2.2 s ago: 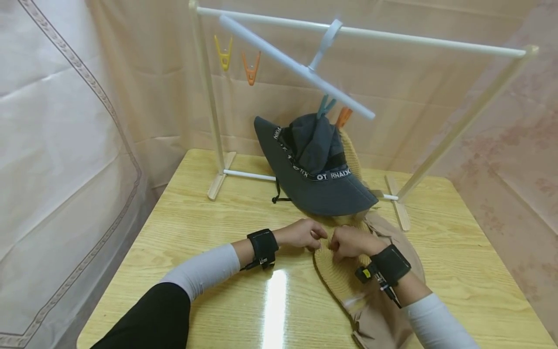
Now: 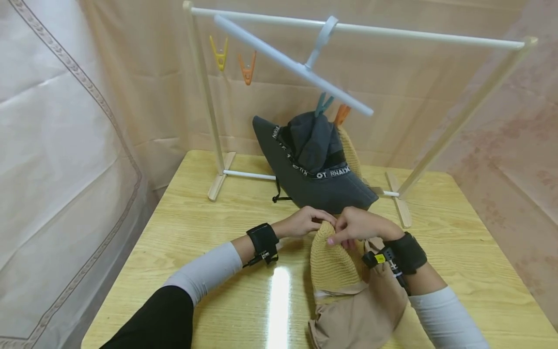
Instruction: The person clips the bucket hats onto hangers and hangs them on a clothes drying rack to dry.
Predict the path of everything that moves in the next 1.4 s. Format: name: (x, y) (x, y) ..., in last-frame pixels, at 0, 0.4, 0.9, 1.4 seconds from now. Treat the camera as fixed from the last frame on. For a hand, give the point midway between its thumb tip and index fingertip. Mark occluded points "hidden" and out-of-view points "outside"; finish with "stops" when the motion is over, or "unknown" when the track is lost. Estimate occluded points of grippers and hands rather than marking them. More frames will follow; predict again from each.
tan bucket hat with woven crown: (350, 286) (342, 285) (334, 280) (321, 271)
left hand: (332, 227) (331, 224) (335, 220) (333, 209)
right hand: (337, 245) (335, 241) (339, 237) (338, 227)

